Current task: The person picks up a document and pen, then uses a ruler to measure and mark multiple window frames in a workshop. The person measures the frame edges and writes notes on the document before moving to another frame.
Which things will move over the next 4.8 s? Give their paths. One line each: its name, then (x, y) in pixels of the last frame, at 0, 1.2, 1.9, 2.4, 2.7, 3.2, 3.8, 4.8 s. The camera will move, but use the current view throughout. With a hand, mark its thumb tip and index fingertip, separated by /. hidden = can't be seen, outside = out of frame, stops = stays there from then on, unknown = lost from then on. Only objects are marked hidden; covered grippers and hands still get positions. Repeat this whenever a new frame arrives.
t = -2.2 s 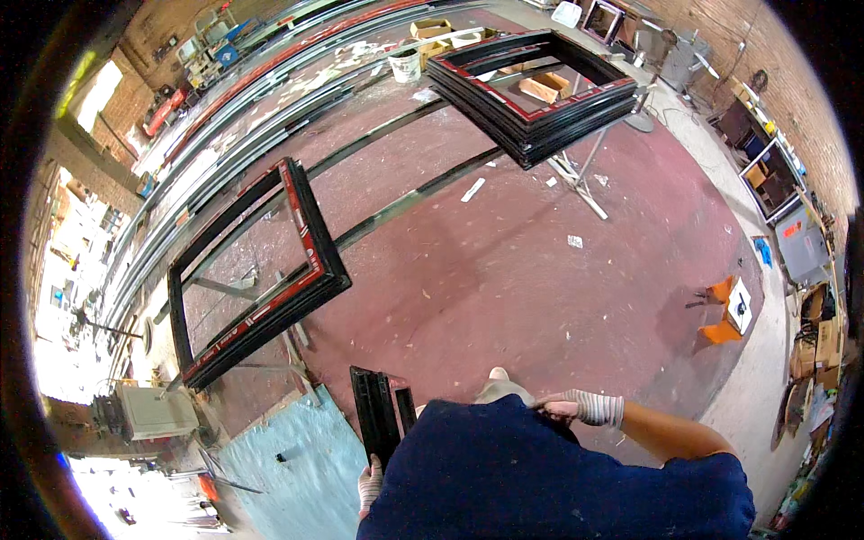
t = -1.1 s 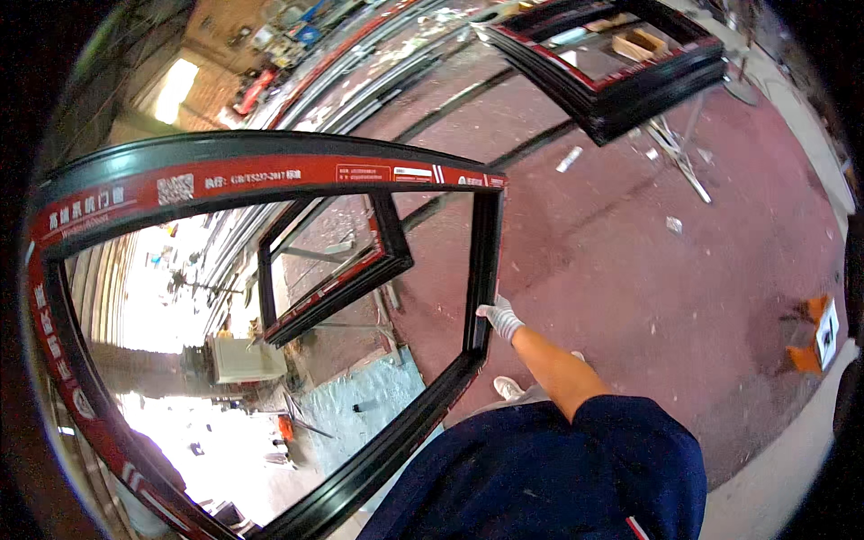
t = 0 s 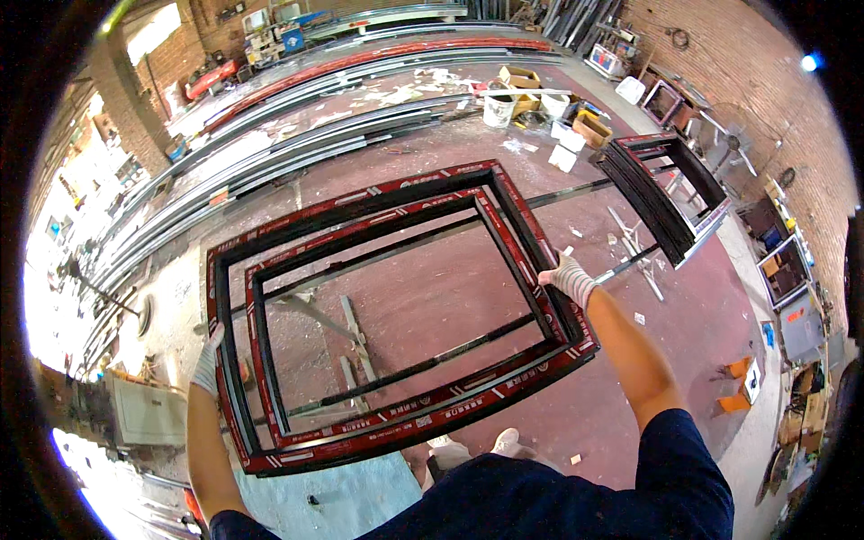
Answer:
large black window frame with red tape: (394, 313) (527, 272) stops
black marker pen: hidden (753, 372) (753, 372) (753, 372) (753, 372) (753, 372) (753, 372) (765, 398)
left hand: (217, 322)/(226, 333) (644, 383)/(652, 359) (737, 333)/(738, 327) (710, 341)/(702, 337) (717, 348)/(709, 344) (763, 336)/(759, 333) (752, 377)/(747, 373) (747, 369)/(742, 362)
right hand: (538, 278)/(544, 252) (646, 454)/(641, 455) (665, 480)/(659, 484) (740, 443)/(737, 444) (748, 444)/(747, 446) (764, 436)/(762, 439) (761, 391)/(760, 391) (760, 402)/(760, 399)

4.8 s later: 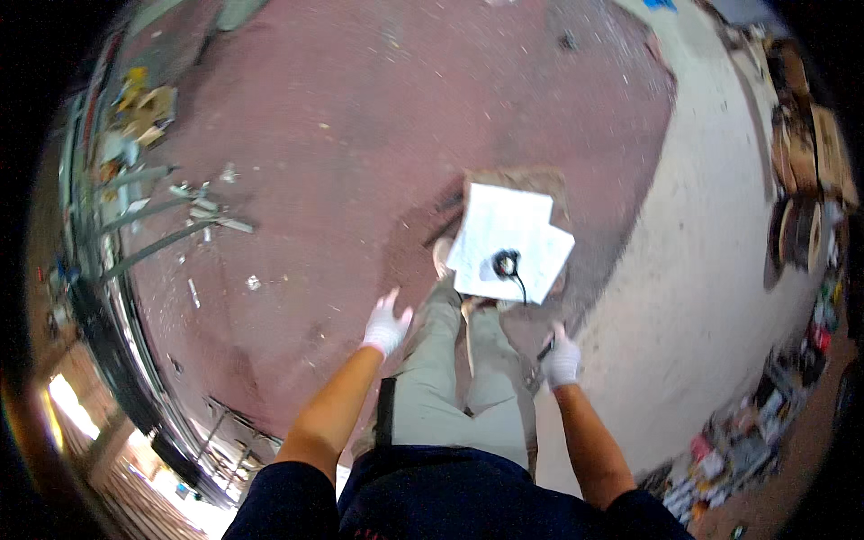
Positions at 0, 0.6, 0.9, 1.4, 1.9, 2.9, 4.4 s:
black marker pen: (545, 351) (559, 275) (434, 198) outside (149, 12) (109, 67) (109, 145)
left hand: (409, 309)/(393, 286) (299, 326)/(305, 321) (188, 245)/(195, 244) (178, 224)/(185, 229) (108, 133)/(111, 134) (84, 162)/(85, 164) (88, 217)/(90, 223)
right hand: (547, 340)/(551, 326) (566, 248)/(560, 266) (456, 189)/(452, 184) outside (155, 14)/(157, 13) (112, 71)/(113, 70) (112, 145)/(117, 140)

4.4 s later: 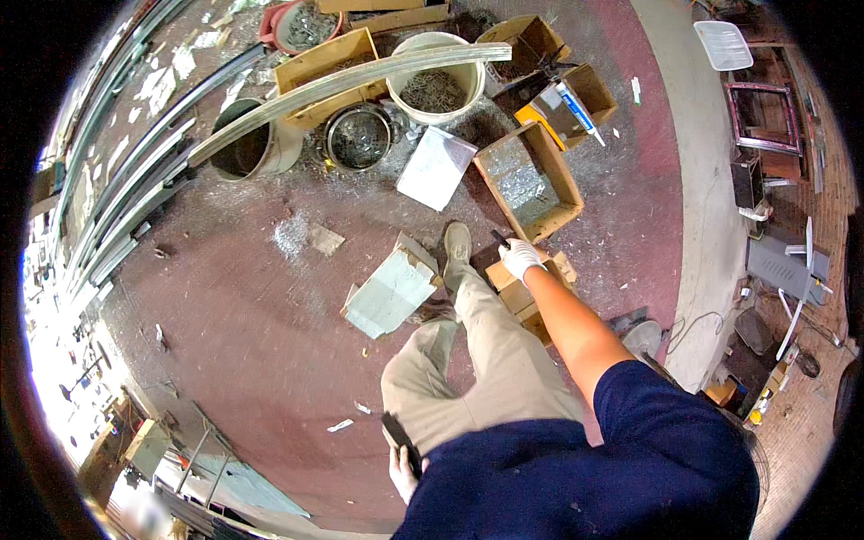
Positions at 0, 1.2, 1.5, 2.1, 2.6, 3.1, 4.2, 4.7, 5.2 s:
black marker pen: (501, 240) (464, 182) (505, 205) (665, 434) (614, 526) (560, 485) (574, 509) (581, 520) outside
handwritten white paper pad: (436, 167) (428, 179) (442, 193) (611, 461) (626, 522) (608, 434) (621, 483) (615, 516) (607, 539)
left hand: (425, 460)/(399, 447) (433, 453)/(408, 443) (422, 445)/(405, 432) (452, 465)/(459, 411) (564, 502)/(573, 481) (590, 409)/(592, 396) (639, 454)/(637, 450) (632, 485)/(628, 482) (621, 519)/(617, 514)
right hand: (499, 246)/(506, 244) (452, 189)/(455, 191) (481, 212)/(489, 215) (633, 431)/(630, 432) (605, 519)/(606, 513) (560, 478)/(560, 473) (579, 505)/(576, 502) (592, 515)/(581, 515) (583, 537)/(582, 538)

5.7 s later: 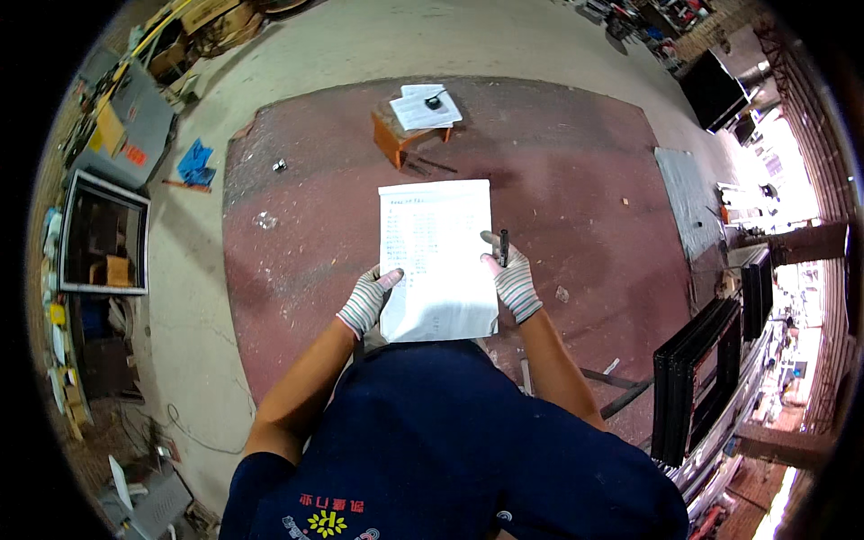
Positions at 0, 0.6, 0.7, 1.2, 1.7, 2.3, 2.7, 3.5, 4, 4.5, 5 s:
black marker pen: (504, 248) (545, 155) (543, 146) (491, 101) (444, 101) (451, 96) (480, 96) (601, 108) (672, 160) (692, 214) (712, 215)
black tape measure with green markings: (433, 103) (433, 103) (433, 103) (433, 103) (433, 103) (452, 97) (471, 93) (554, 106) (588, 88) (627, 111) (679, 137)
handwritten white paper pad: (437, 261) (434, 162) (429, 150) (409, 122) (401, 124) (410, 112) stops
left hand: (402, 274)/(406, 265) (410, 174)/(409, 172) (406, 165)/(404, 164) (397, 139)/(393, 143) (395, 138)/(392, 143) (409, 147)/(399, 155) (462, 90)/(460, 99) (561, 114)/(560, 117) (571, 102)/(566, 105) (636, 119)/(630, 120) (684, 146)/(680, 145)
right hand: (486, 257)/(485, 236) (533, 153)/(528, 161) (530, 144)/(529, 153) (487, 102)/(491, 106) (445, 106)/(442, 97) (450, 103)/(452, 96) (477, 103)/(473, 97) (593, 114)/(589, 111) (666, 154)/(661, 155) (693, 211)/(686, 206) (713, 214)/(715, 217)

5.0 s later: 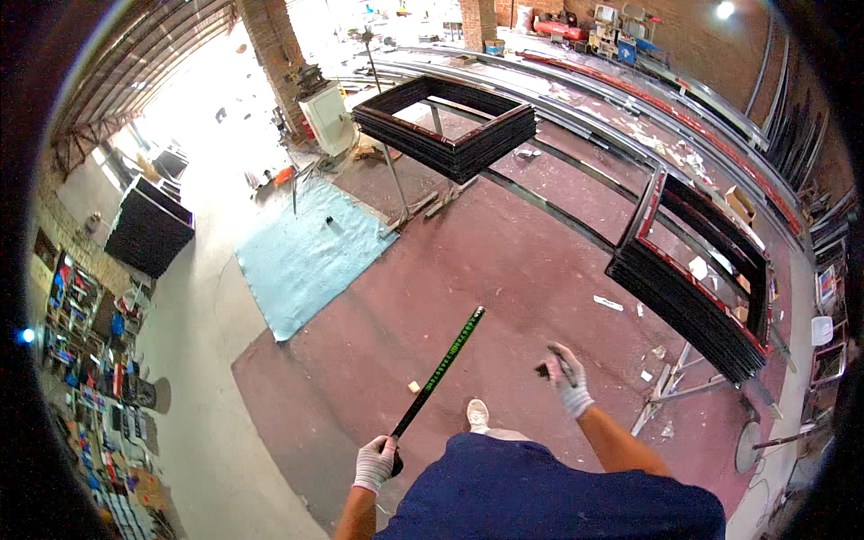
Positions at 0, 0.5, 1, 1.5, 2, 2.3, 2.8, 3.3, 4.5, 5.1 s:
black marker pen: (558, 362) (387, 262) (399, 169) (427, 135) (423, 130) (397, 122) (383, 118) stops
black tape measure with green markings: (391, 462) (324, 344) (340, 164) (383, 110) (382, 109) (360, 106) stops
left hand: (393, 438)/(397, 447) (331, 327)/(330, 334) (344, 176)/(340, 178) (390, 119)/(385, 120) (386, 116)/(383, 119) (364, 109)/(361, 112) (357, 109)/(355, 111) stops
right hand: (549, 359)/(547, 348) (381, 260)/(373, 253) (393, 169)/(396, 157) (425, 131)/(432, 127) (426, 127)/(433, 122) (406, 120)/(410, 113) (385, 120)/(391, 111) stops

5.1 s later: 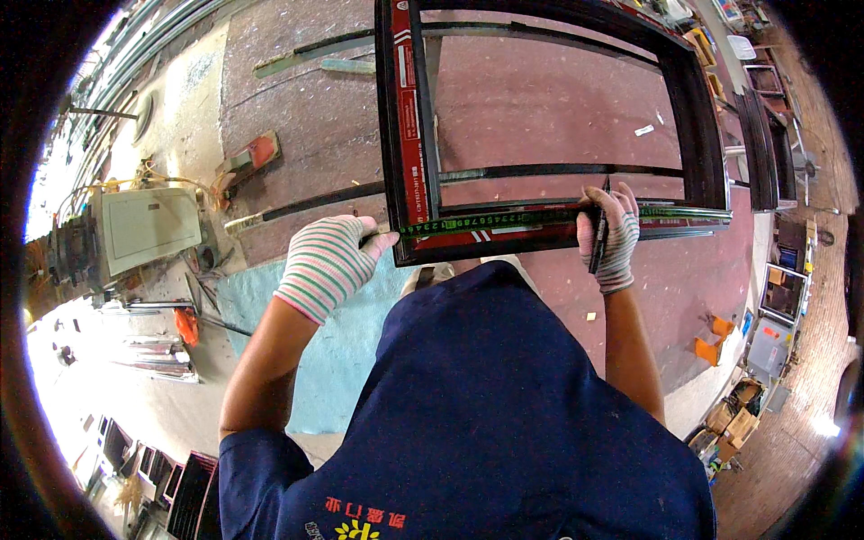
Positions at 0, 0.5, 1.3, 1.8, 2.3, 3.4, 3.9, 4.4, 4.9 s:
black marker pen: (601, 229) (601, 229) (594, 229) (585, 227) (580, 228) (675, 241) stops
black tape measure with green markings: (365, 239) (366, 240) (372, 240) (396, 247) (474, 232) (443, 290) stops
left hand: (391, 238)/(367, 240) (395, 237)/(366, 242) (385, 244)/(356, 235) (371, 252)/(366, 237) (465, 233)/(436, 228) (461, 217)/(414, 247) stops
right hand: (582, 212)/(593, 189) (584, 210)/(595, 189) (574, 217)/(589, 192) (567, 218)/(583, 195) (567, 224)/(579, 198) (653, 234)/(658, 221) stops

